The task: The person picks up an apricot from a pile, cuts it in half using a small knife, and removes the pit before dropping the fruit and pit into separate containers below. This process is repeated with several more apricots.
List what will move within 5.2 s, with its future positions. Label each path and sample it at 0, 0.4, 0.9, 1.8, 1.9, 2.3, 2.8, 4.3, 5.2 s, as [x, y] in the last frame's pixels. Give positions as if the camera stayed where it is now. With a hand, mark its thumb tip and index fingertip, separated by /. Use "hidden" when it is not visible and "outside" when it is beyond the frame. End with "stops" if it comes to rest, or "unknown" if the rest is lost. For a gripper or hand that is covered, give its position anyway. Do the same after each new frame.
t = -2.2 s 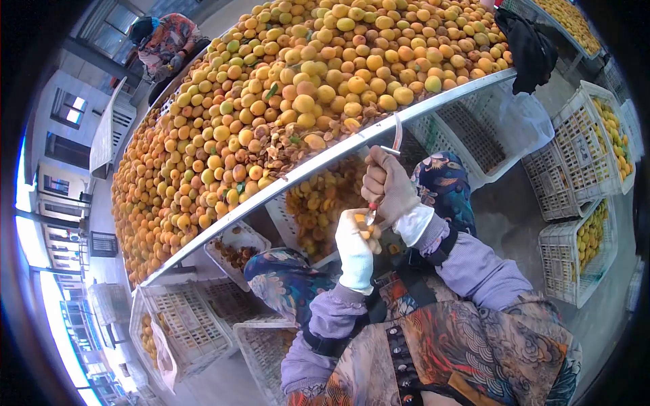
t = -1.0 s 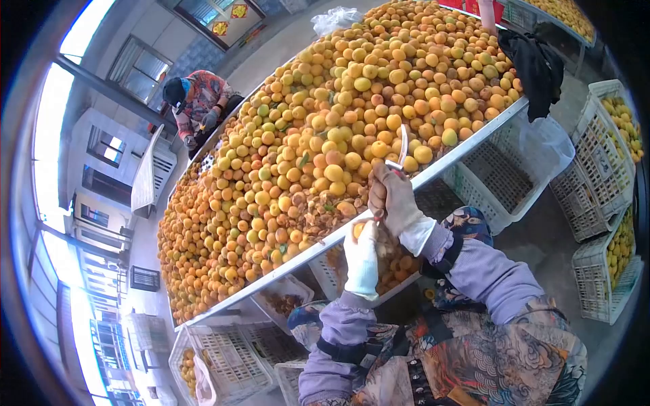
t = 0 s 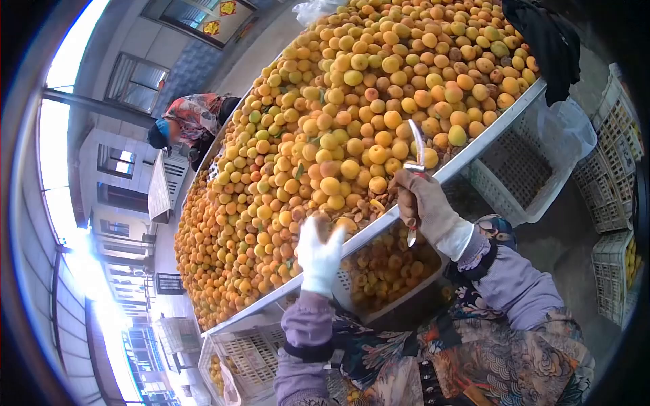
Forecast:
small curved knife with red handle: [414, 175] [399, 190] [368, 270] [381, 295] [376, 297] [379, 293] [365, 302] stops
orange apricot: [335, 202] [327, 186] [337, 262] [358, 283] [356, 282] [364, 284] [363, 285] [364, 277] [359, 279]
left hand: [340, 226]/[325, 219] [337, 186]/[315, 175] [324, 276]/[327, 252] [345, 295]/[356, 277] [345, 293]/[348, 275] [353, 294]/[360, 278] [343, 292]/[365, 284] [341, 290]/[357, 275] [340, 294]/[347, 280]
right hand: [401, 171]/[400, 187] [388, 188]/[385, 197] [358, 283]/[362, 280] [368, 306]/[376, 301] [362, 306]/[369, 303] [368, 303]/[376, 302] [360, 307]/[368, 318] [358, 301]/[365, 313] [357, 295]/[363, 313]

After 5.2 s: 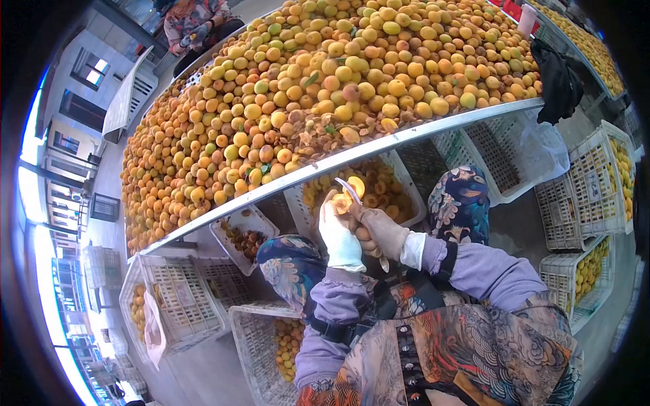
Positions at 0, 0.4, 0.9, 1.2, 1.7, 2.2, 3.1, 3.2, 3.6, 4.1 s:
small curved knife with red handle: [363, 211] [376, 167] [394, 130] [396, 133] [403, 148] [400, 139] [435, 96] [433, 98] [424, 101] [417, 109]
orange apricot: [347, 197] [346, 200] [368, 212] [368, 223] [376, 220] [384, 221] [346, 128] [345, 128] [336, 125] [346, 134]
left hand: [329, 203]/[337, 192] [326, 203]/[338, 188] [340, 204]/[360, 190] [346, 202]/[365, 197] [348, 204]/[369, 197] [361, 202]/[373, 200] [344, 116]/[344, 119] [343, 115]/[338, 115] [333, 117]/[328, 110] [345, 128]/[343, 120]
right hand: [353, 204]/[355, 227] [370, 161]/[363, 185] [387, 127]/[377, 146] [387, 133]/[377, 154] [387, 151]/[382, 163] [387, 136]/[385, 155] [428, 88]/[423, 100] [426, 91]/[421, 104] [417, 95]/[412, 106] [407, 106]/[407, 116]

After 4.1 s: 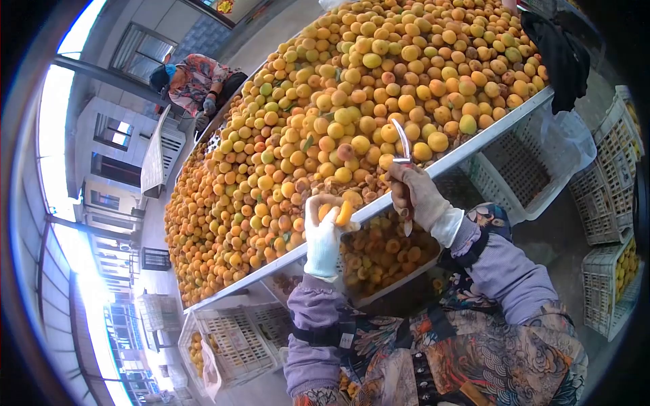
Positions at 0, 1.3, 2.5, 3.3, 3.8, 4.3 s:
small curved knife with red handle: [403, 166] [424, 157] [485, 140] [473, 156] [446, 165] [402, 247]
yellow apricot: hidden hidden hidden hidden [364, 132] [362, 238]
left hand: [334, 208]/[332, 199] [362, 259]/[357, 248] [392, 51]/[369, 35] [402, 112]/[395, 90] [373, 138]/[360, 123] [346, 250]/[353, 223]
right hand: [392, 167]/[394, 177] [416, 157]/[414, 169] [478, 140]/[471, 150] [468, 154]/[461, 164] [442, 165]/[433, 173] [399, 251]/[395, 254]

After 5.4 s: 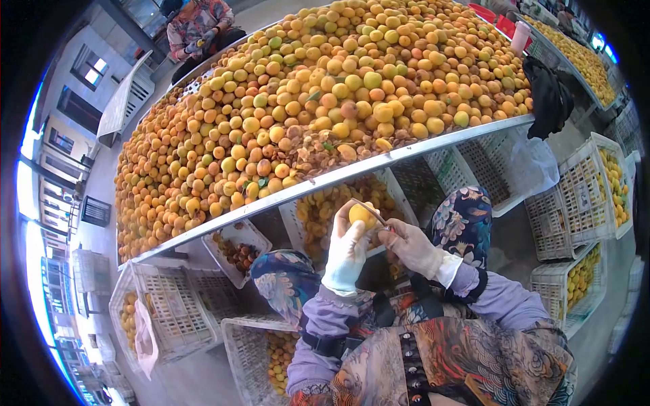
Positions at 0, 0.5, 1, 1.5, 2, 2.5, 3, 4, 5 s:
small curved knife with red handle: [389, 227] [389, 226] [390, 226] [386, 217] [382, 209] [380, 213] [383, 216] [367, 218] [359, 217]
yellow apricot: [363, 216] [363, 216] [363, 215] [365, 208] [370, 201] [374, 204] [375, 205] [357, 208] [345, 208]
left hand: [358, 223]/[356, 200] [359, 222]/[358, 201] [358, 220]/[360, 200] [368, 213]/[362, 196] [366, 200]/[372, 194] [369, 200]/[377, 199] [368, 198]/[371, 196] [344, 200]/[363, 201] [338, 210]/[339, 199]
right hand: [379, 233]/[381, 237] [380, 234]/[384, 239] [380, 234]/[384, 232] [381, 228]/[381, 229] [378, 219]/[373, 220] [377, 223]/[372, 223] [376, 222]/[370, 227] [361, 224]/[353, 224] [352, 221]/[343, 226]

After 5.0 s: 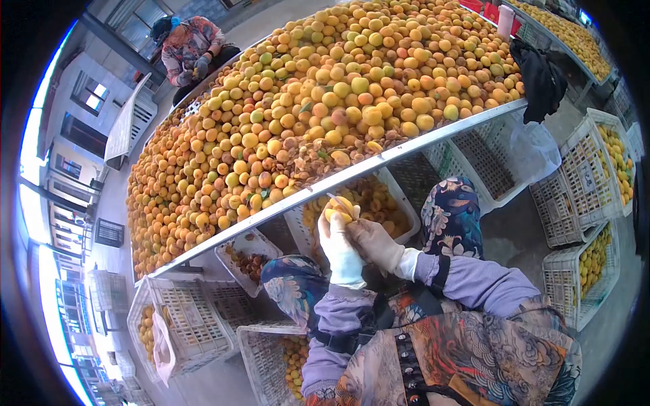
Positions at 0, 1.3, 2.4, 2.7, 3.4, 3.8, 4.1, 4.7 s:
small curved knife with red handle: [355, 219] [368, 185] [366, 152] [383, 157] [366, 166] [355, 204] [375, 170] [430, 122]
yellow apricot: [339, 211] [335, 218] [361, 210] [365, 211] [375, 222] [381, 228] [386, 234] [299, 140]
left hand: [332, 214]/[334, 204] [319, 221]/[316, 210] [347, 197]/[361, 197] [346, 200]/[359, 201] [355, 204]/[363, 203] [368, 221]/[385, 218] [367, 208]/[392, 213] [313, 137]/[301, 135]
right hand: [348, 223]/[341, 229] [363, 184]/[361, 199] [355, 153]/[353, 164] [375, 154]/[374, 166] [354, 166]/[352, 171] [347, 214]/[344, 215] [359, 172]/[361, 182] [419, 117]/[417, 128]

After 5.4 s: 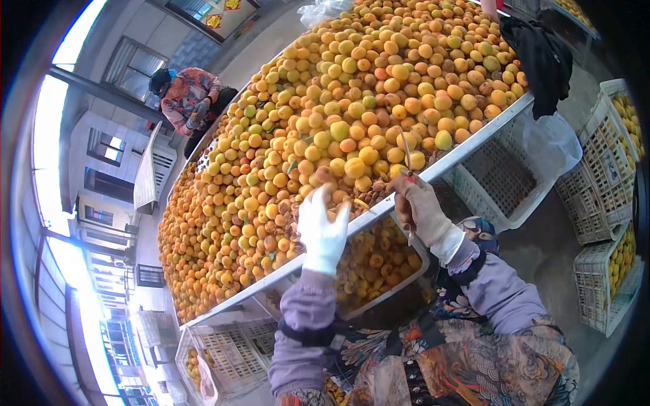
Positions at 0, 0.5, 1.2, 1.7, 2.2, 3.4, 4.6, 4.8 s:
small curved knife with red handle: [410, 178] [408, 181] [358, 273] [357, 283] [356, 288] [363, 287] [343, 243] [340, 240]
yellow-orange apricot: [354, 167] [353, 163] [327, 270] [332, 278] [334, 275] [351, 276] [319, 235] [315, 234]
left hand: [346, 207]/[329, 190] [361, 169]/[345, 152] [316, 275]/[324, 248] [320, 282]/[334, 258] [340, 282]/[331, 257] [336, 272]/[360, 267] [301, 231]/[328, 223] [296, 228]/[323, 219]
right hand: [399, 178]/[395, 189] [399, 179]/[395, 190] [352, 283]/[353, 285] [352, 294]/[361, 299] [347, 296]/[361, 305] [357, 293]/[363, 301] [331, 252]/[338, 247] [328, 248]/[333, 245]

